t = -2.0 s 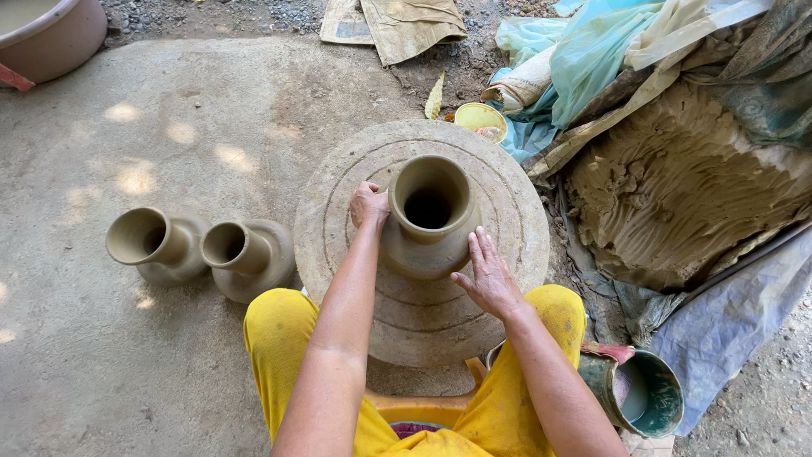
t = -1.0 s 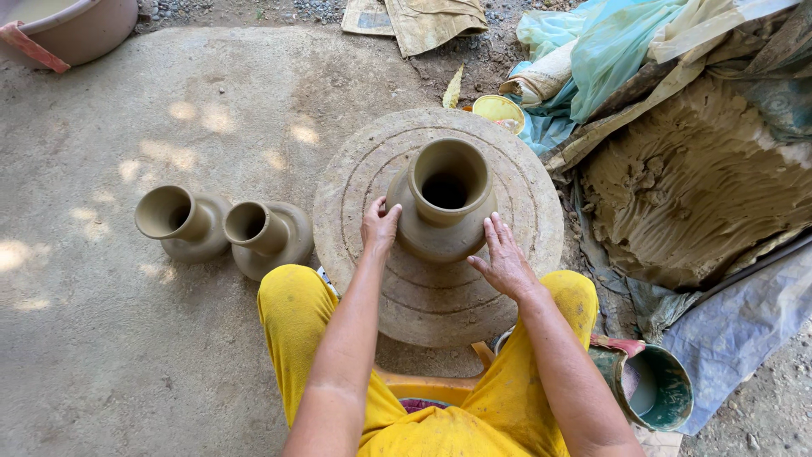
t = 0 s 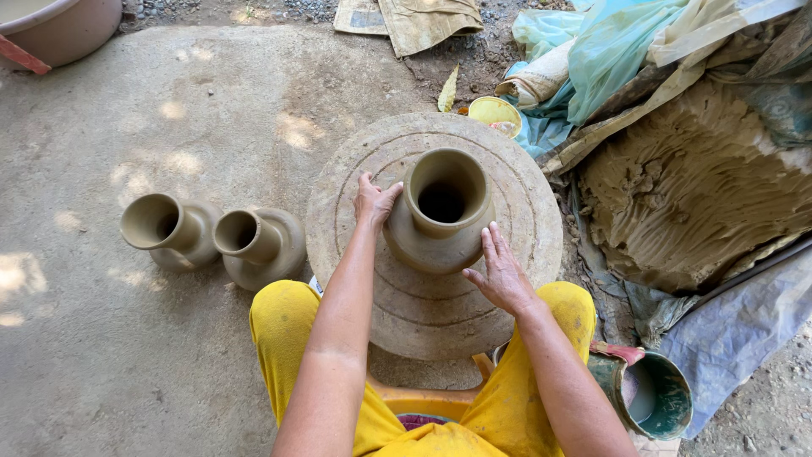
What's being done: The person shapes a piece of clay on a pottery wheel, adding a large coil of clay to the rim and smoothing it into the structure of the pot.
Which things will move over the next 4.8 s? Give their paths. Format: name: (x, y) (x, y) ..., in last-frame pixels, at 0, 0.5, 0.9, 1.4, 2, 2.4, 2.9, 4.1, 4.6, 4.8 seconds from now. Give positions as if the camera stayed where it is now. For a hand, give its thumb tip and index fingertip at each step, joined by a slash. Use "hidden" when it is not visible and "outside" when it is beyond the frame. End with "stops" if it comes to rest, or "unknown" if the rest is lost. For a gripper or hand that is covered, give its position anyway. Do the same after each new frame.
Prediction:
large wide-mouthed clay vase: (440, 211) (441, 209) (443, 210) (436, 199) (426, 211) (385, 230) stops
round grooved pottery wheel: (434, 239) (435, 239) (435, 239) (424, 238) (417, 231) (392, 218) stops
left hand: (404, 187)/(368, 173) (394, 209)/(380, 204) (399, 188)/(383, 186) (452, 271)/(419, 234) (445, 278)/(406, 227) (412, 301)/(373, 263) (467, 303)/(449, 282) (591, 254)/(595, 237) (587, 161)/(589, 162) (591, 154)/(594, 154)
right hand: (464, 270)/(487, 227) (465, 271)/(488, 229) (465, 268)/(488, 227) (464, 258)/(494, 214) (508, 261)/(529, 222) (632, 239)/(671, 209) (687, 148)/(719, 117) (632, 147)/(635, 149) (666, 162)/(671, 165) (707, 160)/(737, 134)

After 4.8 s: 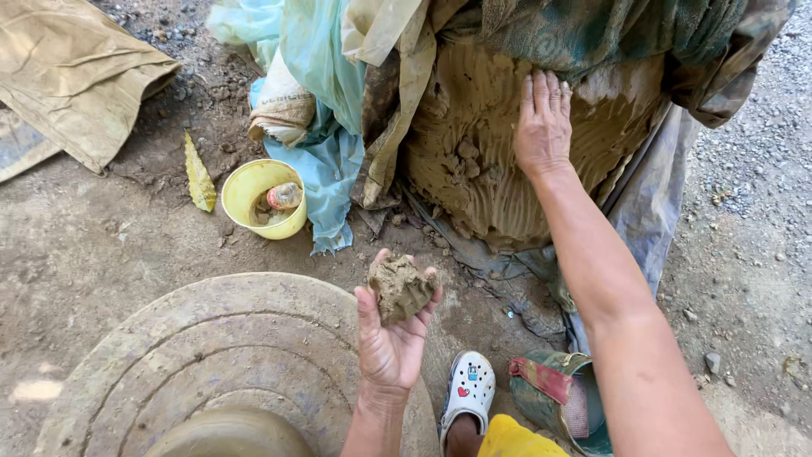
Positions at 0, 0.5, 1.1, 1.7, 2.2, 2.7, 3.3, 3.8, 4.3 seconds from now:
lump of wet clay: (401, 288) (447, 248) (455, 269) (446, 313) (443, 304) (432, 306) (433, 309) (438, 316) (421, 345)
left hand: (364, 291)/(379, 250) (397, 242)/(440, 222) (407, 246)/(447, 220) (418, 298)/(433, 277) (418, 305)/(438, 285) (393, 312)/(426, 281) (393, 315)/(427, 283) (395, 334)/(429, 274) (371, 378)/(425, 318)
right hand: (521, 117)/(534, 73) (530, 91)/(531, 70) (494, 157)/(505, 152) (479, 233)/(478, 242) (495, 96)/(497, 68) (499, 98)/(499, 79) (502, 108)/(501, 78) (505, 126)/(507, 127) (499, 276)/(508, 222)

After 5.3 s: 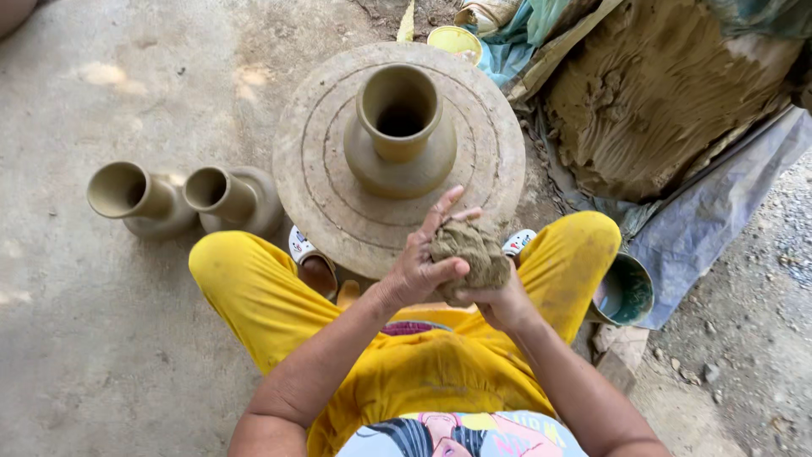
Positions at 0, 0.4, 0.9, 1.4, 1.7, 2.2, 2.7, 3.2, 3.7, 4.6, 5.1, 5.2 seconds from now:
lump of wet clay: (469, 255) (450, 252) (368, 257) (405, 262) (426, 270) (411, 275) (378, 269) (382, 280) (366, 271) (372, 275) (385, 285) (387, 286)
left hand: (464, 271)/(459, 190) (446, 290)/(388, 218) (325, 240)/(355, 224) (348, 244)/(399, 202) (376, 265)/(409, 215) (357, 254)/(397, 220) (316, 252)/(373, 229) (350, 302)/(350, 239) (311, 275)/(331, 222) (327, 261)/(358, 218) (336, 274)/(370, 222) (333, 276)/(373, 224)
right hand: (457, 294)/(459, 249) (439, 267)/(434, 251) (511, 307)/(516, 242) (540, 264)/(509, 220) (456, 277)/(460, 256) (438, 299)/(443, 270) (439, 300)/(447, 265) (408, 297)/(410, 284) (442, 347)/(427, 337) outside unknown

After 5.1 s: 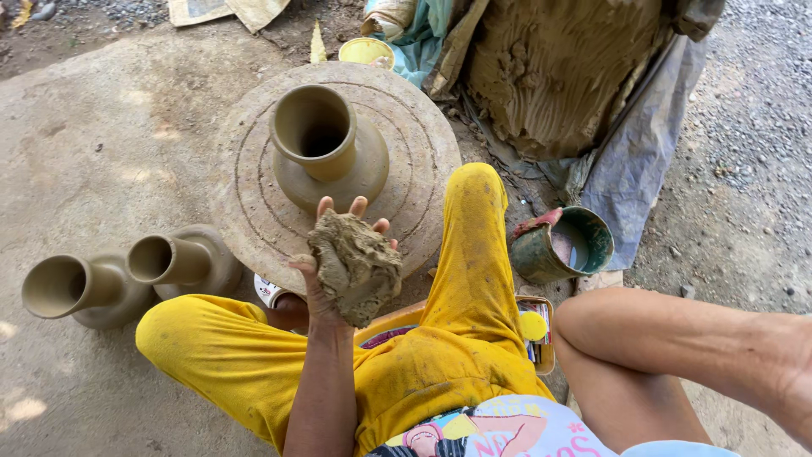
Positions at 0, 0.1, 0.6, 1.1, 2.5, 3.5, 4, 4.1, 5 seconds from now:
lump of wet clay: (354, 267) (356, 266) (336, 252) (388, 246) (404, 231) (358, 252) (366, 231) (374, 254) (400, 231)
left hand: (296, 264)/(327, 203) (295, 267)/(332, 204) (278, 272)/(297, 202) (404, 277)/(349, 177) (345, 245)/(328, 172) (332, 226)/(350, 224) (283, 213)/(336, 182) (305, 214)/(367, 174) (395, 250)/(343, 172)

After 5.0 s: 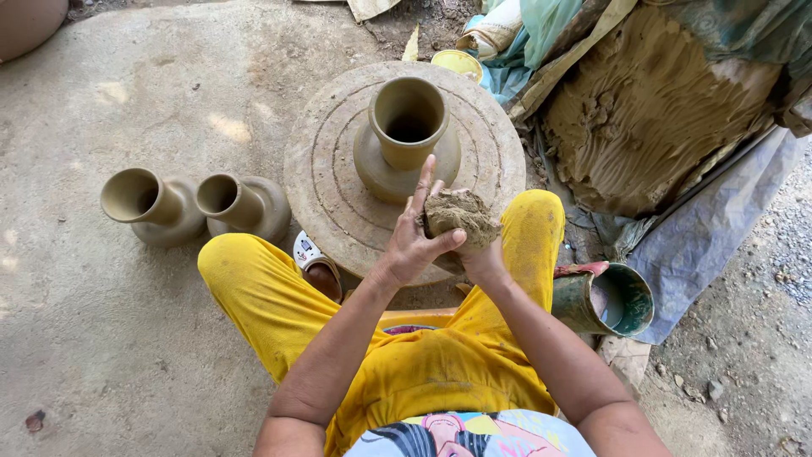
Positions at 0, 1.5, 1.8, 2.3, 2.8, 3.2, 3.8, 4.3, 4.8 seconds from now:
lump of wet clay: (462, 225) (428, 240) (427, 236) (431, 226) (438, 228) (437, 223) (454, 243) (440, 219) (452, 233)
left hand: (465, 235)/(429, 155) (384, 208)/(429, 207) (374, 204)/(427, 199) (379, 203)/(424, 198) (395, 208)/(420, 200) (392, 207)/(409, 197) (452, 249)/(442, 188) (444, 242)/(427, 169) (455, 236)/(449, 189)
right hand: (441, 229)/(441, 213) (425, 271)/(427, 216) (457, 246)/(441, 212) (445, 270)/(452, 232) (456, 283)/(444, 251) (463, 292)/(456, 258) (431, 279)/(469, 217) (432, 250)/(474, 202) (448, 291)/(462, 211)

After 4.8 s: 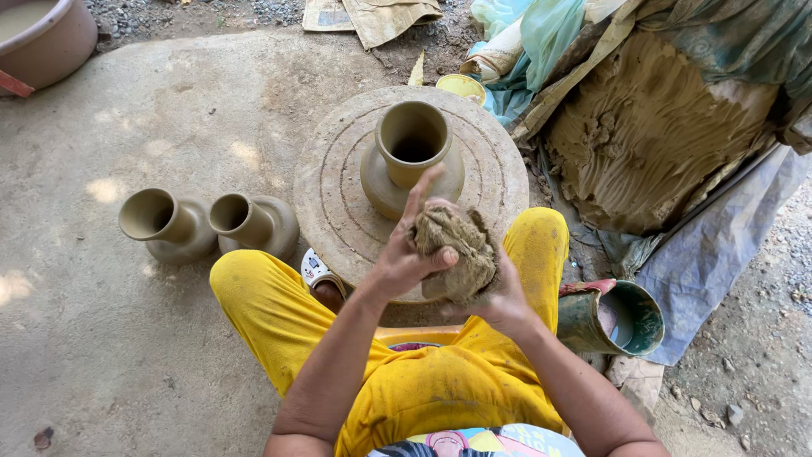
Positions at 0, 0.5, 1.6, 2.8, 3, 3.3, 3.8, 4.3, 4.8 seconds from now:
lump of wet clay: (454, 251) (432, 244) (463, 220) (440, 214) (486, 244) (500, 240) (507, 222) (515, 212) (528, 198)
left hand: (456, 253)/(450, 210) (452, 238)/(441, 221) (493, 253)/(473, 189) (471, 255)/(448, 215) (499, 300)/(490, 257) (501, 315)/(502, 263) (506, 297)/(501, 256) (512, 307)/(504, 245) (508, 306)/(492, 223)
right hand: (450, 308)/(464, 231) (426, 292)/(459, 243) (442, 289)/(461, 234) (469, 289)/(470, 226) (564, 254)/(534, 152) (491, 238)/(488, 191) (594, 246)/(523, 144) (533, 215)/(547, 128) (494, 211)/(525, 163)

